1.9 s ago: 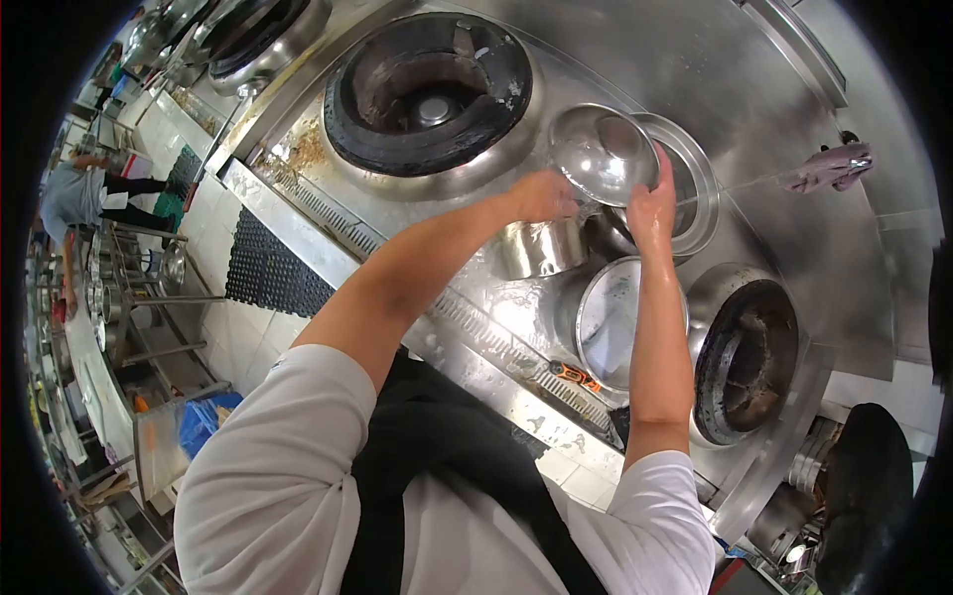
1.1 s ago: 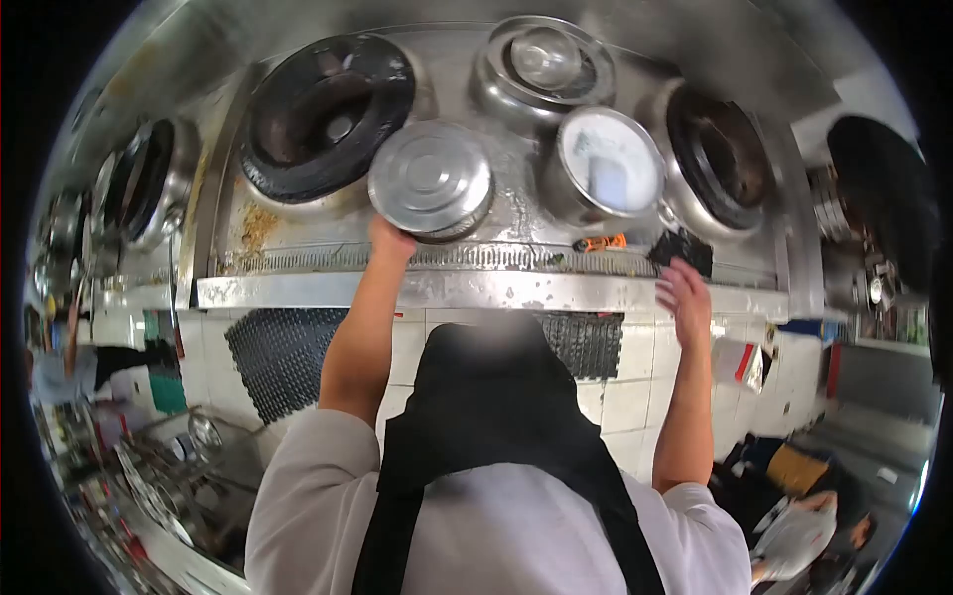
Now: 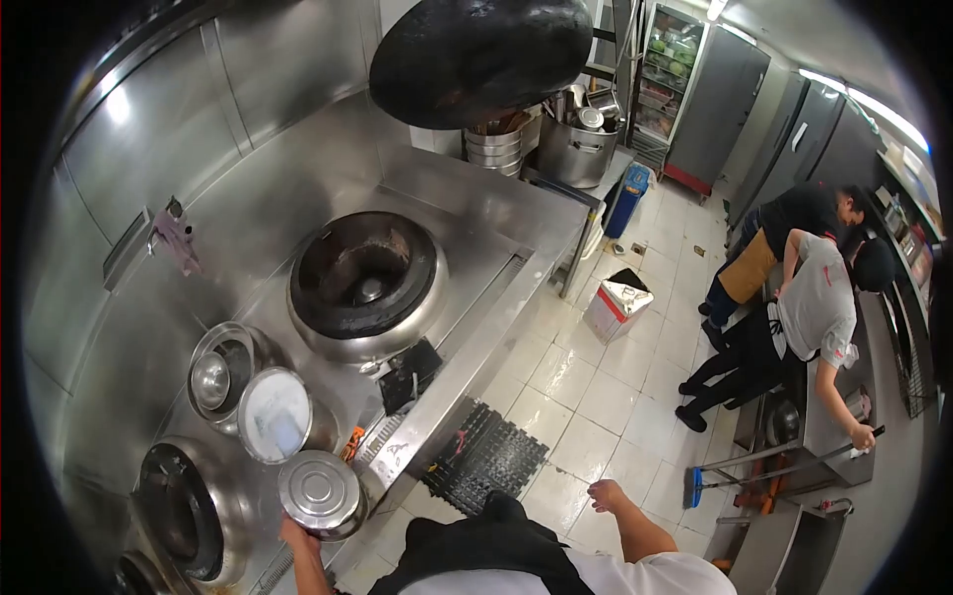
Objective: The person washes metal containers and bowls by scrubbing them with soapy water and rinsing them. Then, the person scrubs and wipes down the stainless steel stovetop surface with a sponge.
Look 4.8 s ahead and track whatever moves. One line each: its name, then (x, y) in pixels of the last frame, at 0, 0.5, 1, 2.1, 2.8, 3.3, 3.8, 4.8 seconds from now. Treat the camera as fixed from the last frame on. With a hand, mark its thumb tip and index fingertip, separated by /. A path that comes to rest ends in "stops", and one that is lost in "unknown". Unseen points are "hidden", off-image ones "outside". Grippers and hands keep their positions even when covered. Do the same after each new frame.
small steel pot: (325, 494) (440, 375) (576, 243) (574, 128) hidden hidden hidden hidden
left hand: (286, 506)/(295, 495) (407, 373)/(423, 363) (533, 253)/(538, 257) (513, 251)/(511, 255) (509, 294)/(509, 299) (423, 495)/(416, 492) unknown
right hand: (585, 489)/(584, 489) (531, 343)/(523, 345) (614, 239)/(604, 234) (583, 103)/(579, 106) (586, 146)/(587, 140) (470, 373)/(452, 375) (445, 419)/(419, 414) (320, 552)/(304, 539)

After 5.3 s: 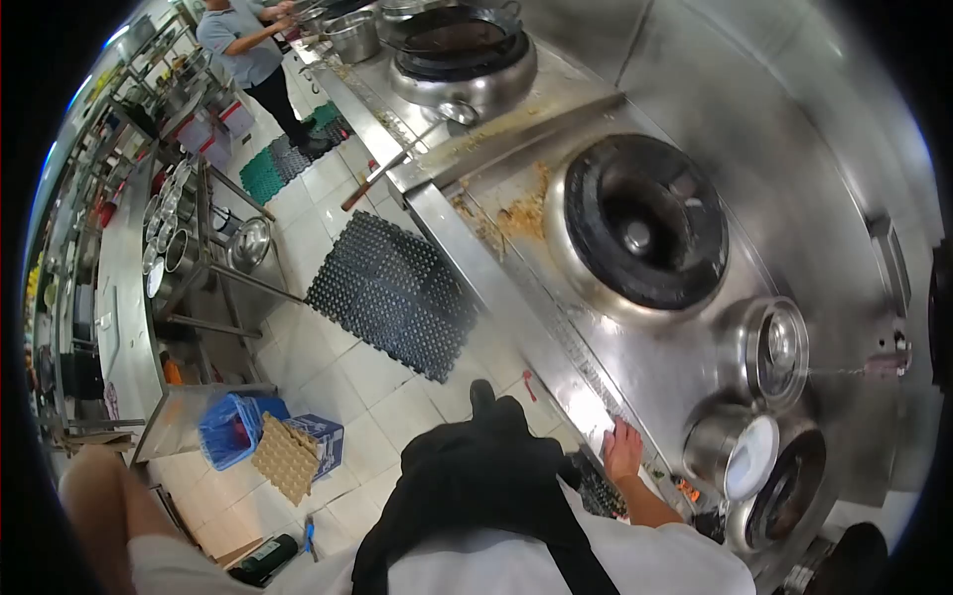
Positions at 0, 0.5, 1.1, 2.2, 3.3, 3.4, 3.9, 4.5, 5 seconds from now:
long steel divider strip: (506, 140) (506, 140) (504, 124) (489, 151) (627, 405) (636, 414) (627, 441) (637, 447) (654, 450)
right hand: (606, 435)/(618, 417) (464, 243)/(468, 234) (413, 162)/(412, 169) (500, 136)/(492, 140) (636, 398)/(626, 404) (644, 414)/(630, 417) (738, 489)/(744, 490) (766, 475)/(774, 475) (741, 462)/(747, 455)

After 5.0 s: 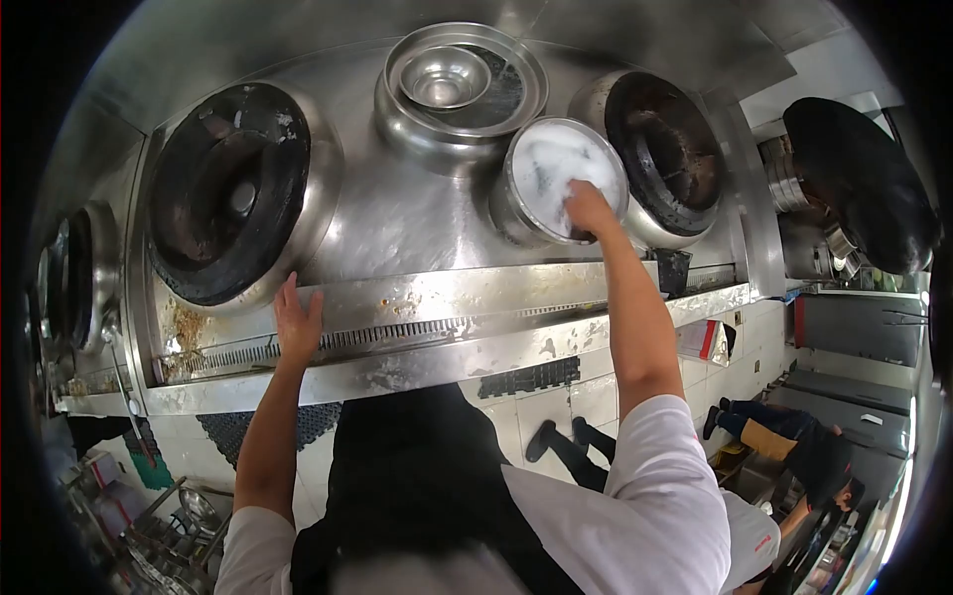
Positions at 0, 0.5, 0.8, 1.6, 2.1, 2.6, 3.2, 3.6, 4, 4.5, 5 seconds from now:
long steel divider strip: (476, 292) (448, 293) (460, 292) (415, 300) (425, 302) (485, 289) (519, 288) (508, 289) (504, 291) (500, 289) (492, 290)
blue-green sponge: (575, 211) (605, 271) (448, 286) (360, 289) (383, 304) (411, 291) (590, 264) (640, 272) (664, 266) (657, 275) (639, 278)
left hand: (315, 295)/(293, 275) (310, 286)/(302, 275) (310, 286)/(306, 277) (296, 284)/(306, 275) (301, 289)/(307, 281) (325, 293)/(319, 285) stops
right hand: (567, 201)/(568, 185) (604, 255)/(607, 259) (434, 293)/(453, 265) (365, 306)/(358, 280) (404, 326)/(378, 299) (418, 314)/(410, 280) (571, 272)/(588, 254) (620, 274)/(626, 266) (648, 274)/(659, 264) (641, 280)/(649, 270) (622, 290)/(638, 275)

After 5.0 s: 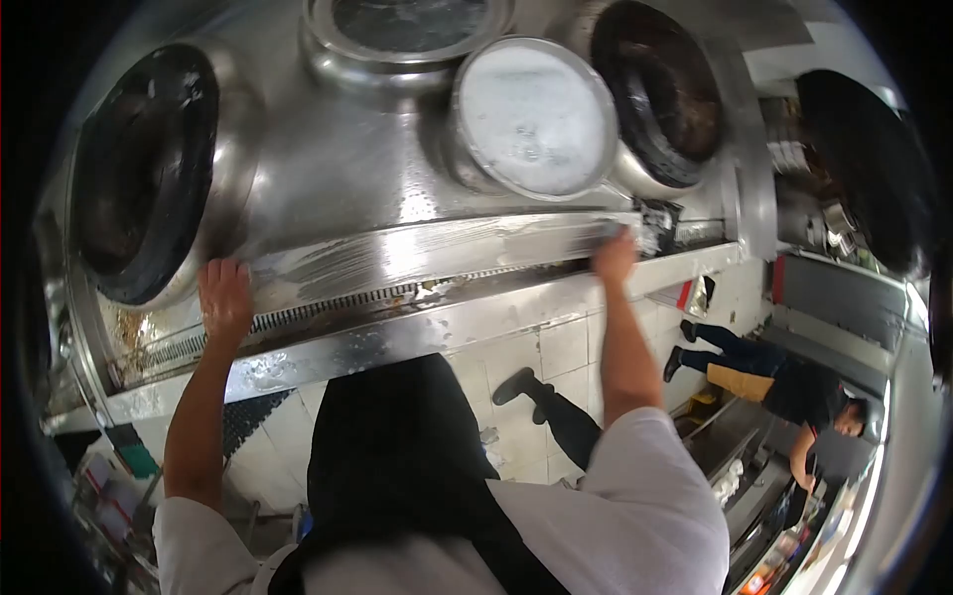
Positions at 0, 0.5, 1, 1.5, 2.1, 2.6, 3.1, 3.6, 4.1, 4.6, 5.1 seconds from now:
long steel divider strip: (444, 248) (447, 254) (392, 271) (359, 278) (348, 287) (352, 281) (378, 273) (401, 263) (397, 268) (353, 306) (338, 292)
blue-green sponge: (621, 232) (401, 255) (545, 111) (519, 160) (229, 323) (297, 294) (585, 214) (617, 212) (301, 283) (499, 228) (540, 207)
left hand: (245, 274)/(240, 269) (245, 271)/(236, 250) (222, 313)/(240, 264) (207, 316)/(210, 310) (207, 319)/(210, 310) (208, 324)/(213, 305) (199, 327)/(205, 309) (199, 321)/(204, 309) (202, 321)/(208, 312) (212, 333)/(206, 306) (189, 310)/(203, 315)
right hand: (601, 244)/(620, 227) (404, 267)/(404, 243) (540, 123)/(546, 96) (518, 184)/(518, 143) (261, 330)/(232, 332) (310, 321)/(293, 307) (566, 227)/(569, 204) (600, 220)/(606, 204) (310, 292)/(309, 273) (485, 247)/(484, 228) (543, 209)/(541, 185)

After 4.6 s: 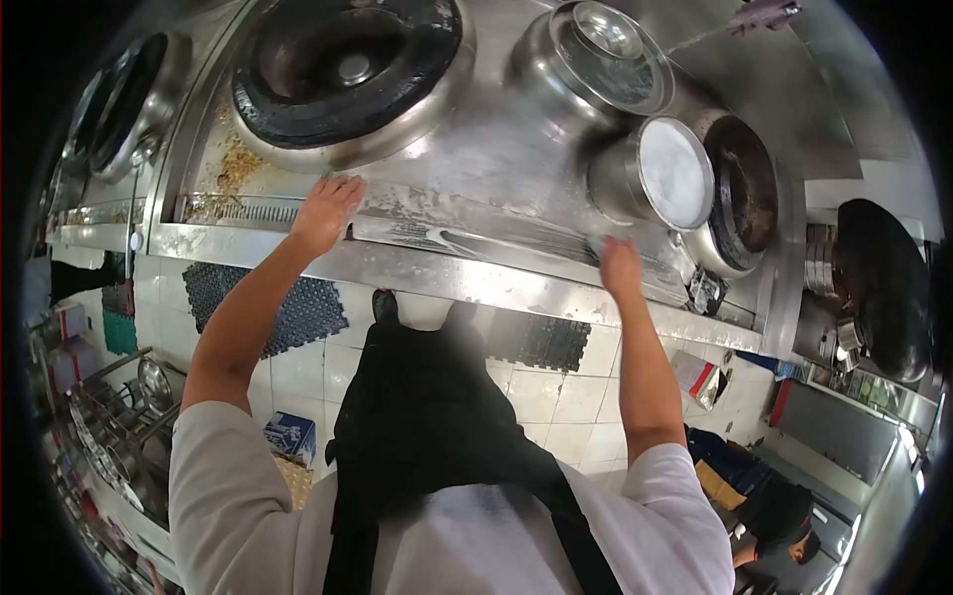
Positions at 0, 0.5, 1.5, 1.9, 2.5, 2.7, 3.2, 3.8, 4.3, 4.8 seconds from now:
long steel divider strip: (514, 238) (501, 225) (519, 238) (521, 231) (539, 244) (544, 246) (527, 235) (520, 235) (542, 242) (546, 245)
blue-green sponge: (614, 242) (664, 226) (563, 173) (535, 193) (631, 154) (664, 182) (573, 247) (548, 243) (550, 246) (552, 254)
left hand: (349, 209)/(359, 183) (336, 179)/(334, 195) (332, 206)/(334, 179) (330, 216)/(339, 155) (357, 224)/(349, 199) (381, 229)/(370, 211) (386, 220)/(365, 212) (368, 219)/(364, 217) (376, 220)/(363, 214) (385, 222)/(366, 211)
right hand: (599, 252)/(601, 239) (668, 226)/(667, 214) (555, 195)/(577, 163) (547, 201)/(553, 180) (623, 166)/(646, 140) (664, 180)/(672, 170) (575, 259)/(563, 236) (532, 258)/(518, 233) (536, 264)/(529, 243) (537, 273)/(529, 256)

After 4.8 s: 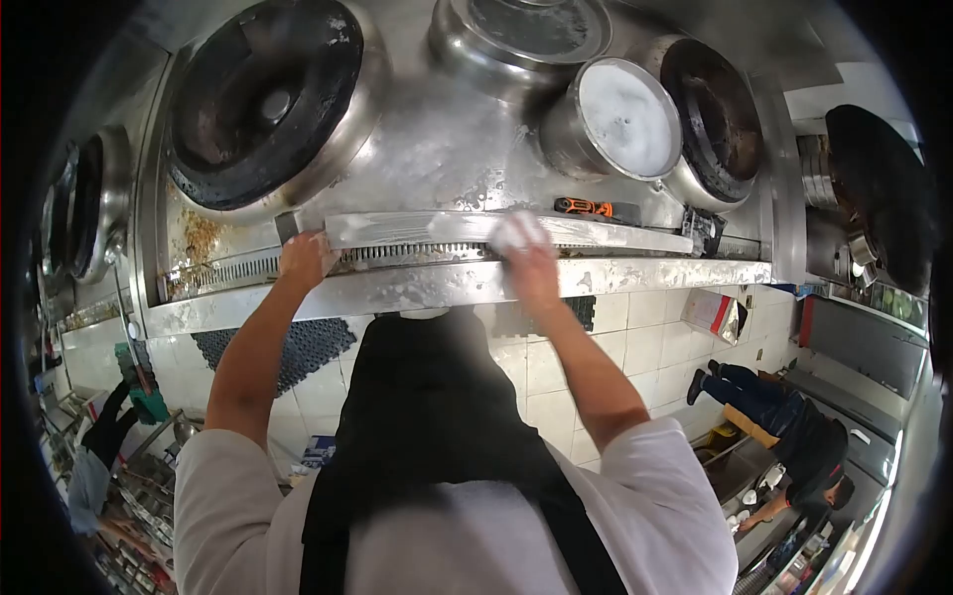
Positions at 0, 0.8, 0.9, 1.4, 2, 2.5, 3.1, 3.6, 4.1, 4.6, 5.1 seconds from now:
shallow steel bowl: outside outside outside outside outside outside outside outside (509, 20) outside (446, 99)
long steel divider strip: (506, 229) (534, 228) (542, 227) (524, 228) (496, 211) (474, 225) (504, 223) (492, 217) stops
blue-green sponge: (517, 235) (683, 241) (637, 231) (630, 231) (447, 216) (593, 232) (616, 120) (616, 116) stops
left hand: (344, 249)/(324, 243) (331, 260)/(318, 245) (330, 261)/(317, 246) (326, 266)/(314, 253) (349, 254)/(323, 253) (332, 254)/(320, 231) (429, 259)/(429, 194) (432, 258)/(438, 192) (433, 257)/(431, 195) (445, 253)/(434, 187) (418, 215)/(400, 181)
right hand: (506, 258)/(493, 244) (655, 241)/(663, 231) (629, 241)/(640, 227) (615, 243)/(626, 225) (438, 241)/(431, 218) (591, 243)/(600, 223) (641, 113)/(647, 99) outside/(522, 8) (538, 8)/(542, 3) (546, 19)/(535, 14) (491, 111)/(476, 107)

